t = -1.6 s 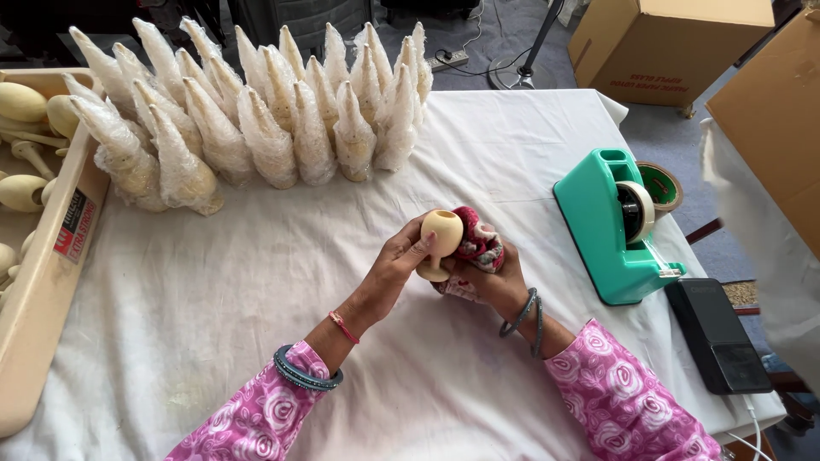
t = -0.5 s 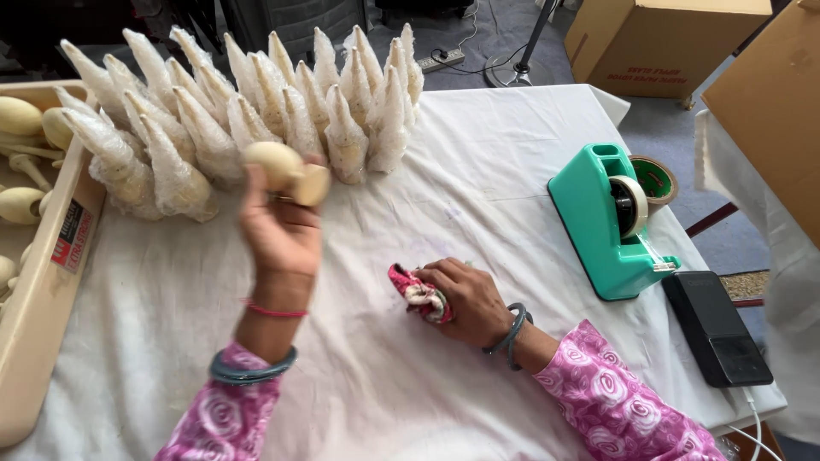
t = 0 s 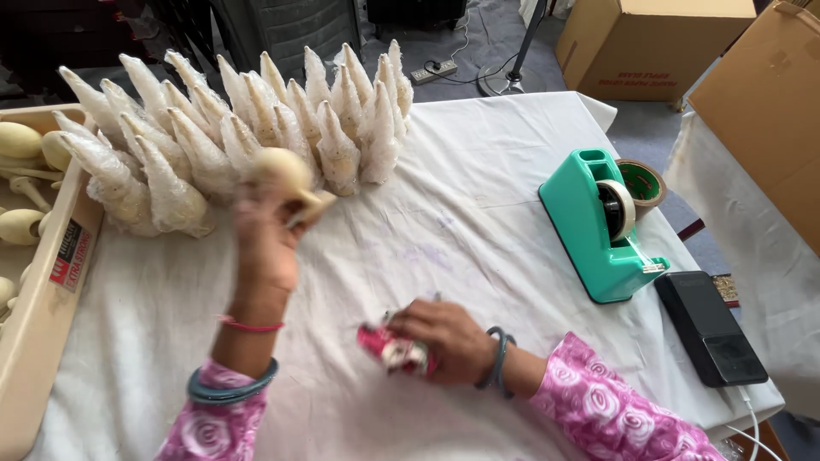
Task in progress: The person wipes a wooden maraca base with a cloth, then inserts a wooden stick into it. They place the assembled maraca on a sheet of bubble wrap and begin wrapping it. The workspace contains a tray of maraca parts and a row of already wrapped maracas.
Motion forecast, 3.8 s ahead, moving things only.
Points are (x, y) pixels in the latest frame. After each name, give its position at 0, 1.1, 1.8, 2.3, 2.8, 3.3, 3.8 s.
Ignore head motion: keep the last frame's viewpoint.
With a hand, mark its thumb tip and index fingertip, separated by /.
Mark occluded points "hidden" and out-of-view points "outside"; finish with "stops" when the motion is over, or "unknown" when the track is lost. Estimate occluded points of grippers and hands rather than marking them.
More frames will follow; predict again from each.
hollow wooden maraca base: (287, 178) (438, 222) stops
red and grey patterned cloth: (397, 351) (398, 343) (389, 301) (389, 295) (389, 302) (389, 298) (390, 295)
left hand: (270, 174)/(273, 166) (414, 260)/(402, 217) outside outside outside outside outside
right hand: (399, 363)/(391, 320) (402, 363)/(385, 324) (384, 313)/(371, 289) stops

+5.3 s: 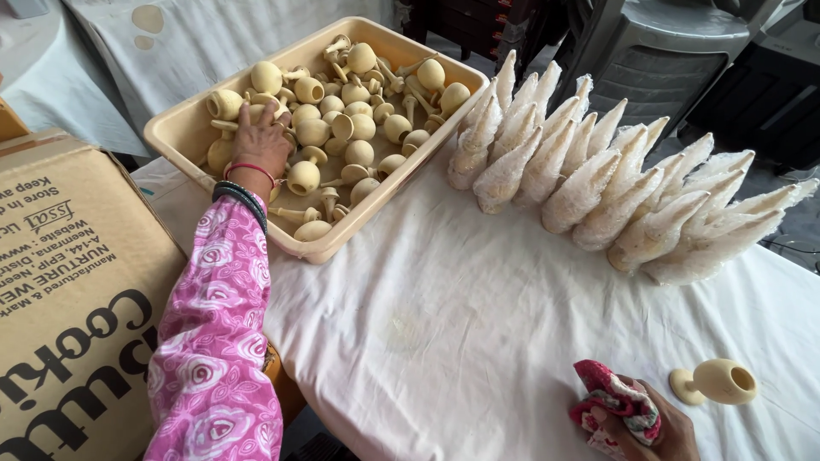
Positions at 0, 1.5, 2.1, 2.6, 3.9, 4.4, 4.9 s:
red and grey patterned cloth: (615, 406) (650, 405) (660, 398) (696, 405) (662, 402) (665, 398) (676, 405)
wooden stick with knob end: hidden (594, 331) (671, 347) (724, 338) (686, 346) (687, 338) (706, 355)
left hand: (283, 151)/(286, 151) (607, 320)/(587, 322) (680, 366)/(666, 355) (749, 362)/(724, 359) (704, 349)/(678, 351) (705, 355)/(687, 358) (714, 366)/(721, 363)
right hand: (597, 409)/(603, 379) (643, 407)/(670, 378) (652, 398)/(660, 377) (691, 396)/(693, 378) (654, 388)/(661, 376) (659, 388)/(665, 372) (721, 392)/(703, 374)

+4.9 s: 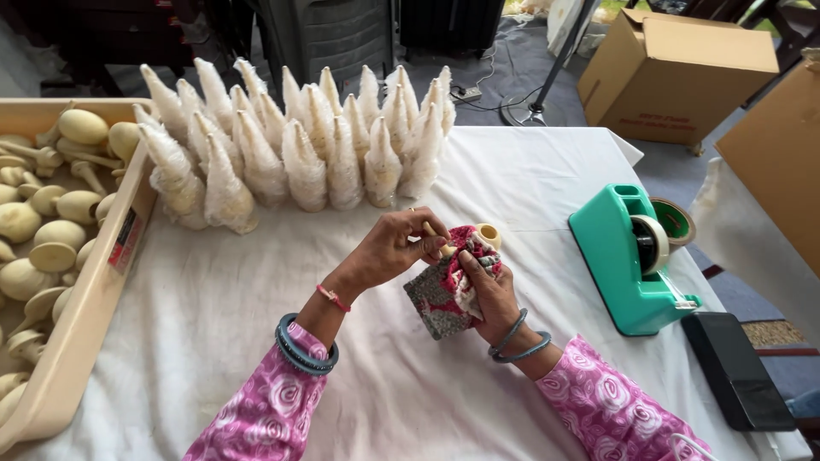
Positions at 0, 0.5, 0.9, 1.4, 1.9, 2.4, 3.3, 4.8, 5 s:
red and grey patterned cloth: (452, 284) (448, 286) (446, 288) (475, 277) (468, 280) (451, 300) (459, 283) (449, 298) (449, 296)
wooden stick with knob end: (437, 239) (419, 226) (449, 242) (474, 237) (465, 246) (434, 278) (426, 273) (430, 257) (425, 256)
left hand: (445, 244)/(448, 239) (421, 212)/(423, 203) (452, 256)/(466, 230) (467, 267)/(472, 244) (444, 270)/(443, 257) (425, 306)/(453, 285) (434, 277)/(430, 271) (434, 252)/(435, 257) (434, 245)/(421, 255)
right hand: (467, 254)/(455, 249) (443, 281)/(449, 264) (441, 278)/(442, 260) (477, 254)/(476, 243) (455, 268)/(461, 244) (440, 293)/(442, 271) (456, 268)/(463, 252) (438, 286)/(432, 275) (436, 285)/(437, 273)

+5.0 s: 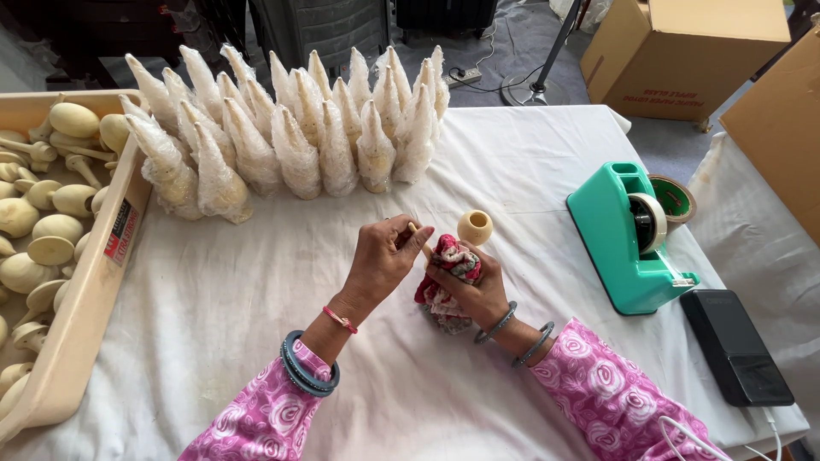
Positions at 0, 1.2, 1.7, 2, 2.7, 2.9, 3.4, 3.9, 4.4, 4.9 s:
red and grey patterned cloth: (448, 280) (441, 284) (441, 283) (436, 290) (378, 319) stops
wooden stick with knob end: (422, 241) (424, 250) (414, 239) (387, 211) (435, 244) (477, 212) (494, 198) stops
left hand: (430, 230)/(418, 240) (433, 246)/(436, 237) (409, 226)/(417, 225) (382, 201)/(388, 194) (439, 230)/(436, 222) (463, 217)/(458, 189) (500, 248)/(466, 203) (495, 244)/(474, 213) stops
right hand: (433, 270)/(435, 258) (425, 279)/(430, 263) (446, 255)/(430, 249) (426, 273)/(419, 266) (431, 265)/(431, 240) (471, 230)/(468, 206) (481, 214)/(478, 200) stops

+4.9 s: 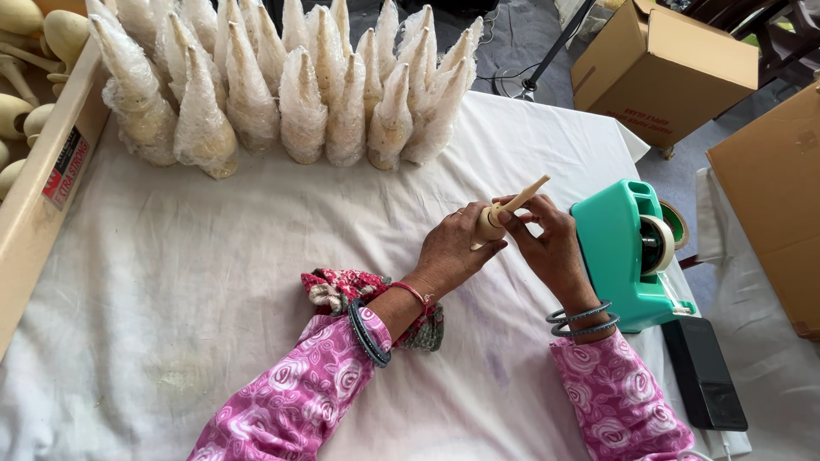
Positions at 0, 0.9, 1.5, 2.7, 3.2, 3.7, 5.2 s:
hollow wooden maraca base: (488, 224) (489, 222) (492, 227) (478, 222) (486, 212) (474, 234) (473, 225)
wooden stick with knob end: (518, 200) (516, 201) (533, 208) (495, 178) (490, 171) (439, 202) (487, 182)
left hand: (506, 245)/(488, 210) (507, 242)/(488, 207) (506, 243)/(486, 208) (499, 250)/(486, 203) (461, 230)/(466, 171) (472, 186)/(486, 178) (498, 232)/(482, 201)
right hand: (499, 214)/(498, 199) (495, 213)/(497, 200) (573, 185)/(559, 168) (545, 176)/(512, 159) (463, 218)/(487, 184) (448, 242)/(479, 201) (493, 212)/(483, 210)

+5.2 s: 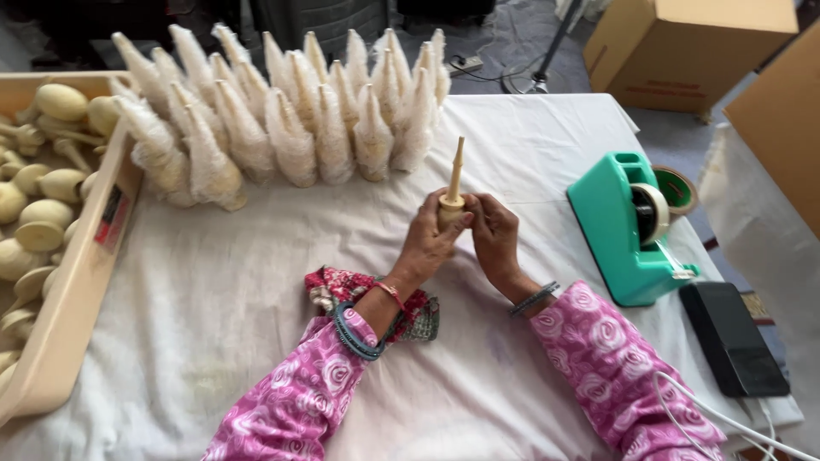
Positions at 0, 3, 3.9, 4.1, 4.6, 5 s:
red and grey patterned cloth: (370, 303) (370, 303) (370, 303) (370, 303) (370, 303) (265, 314)
clear bubble wrap sheet: hidden outside (477, 278) (477, 281) (462, 302) (453, 316)
left hand: (473, 217)/(459, 192) (464, 235)/(425, 188) (422, 244)/(430, 240) (418, 240)/(425, 244) (411, 284)/(395, 229) (275, 316)/(270, 261)
right hand: (468, 200)/(461, 200) outside (507, 238)/(500, 243) (541, 207)/(530, 205) (478, 264)/(488, 256) (480, 261)/(485, 257)

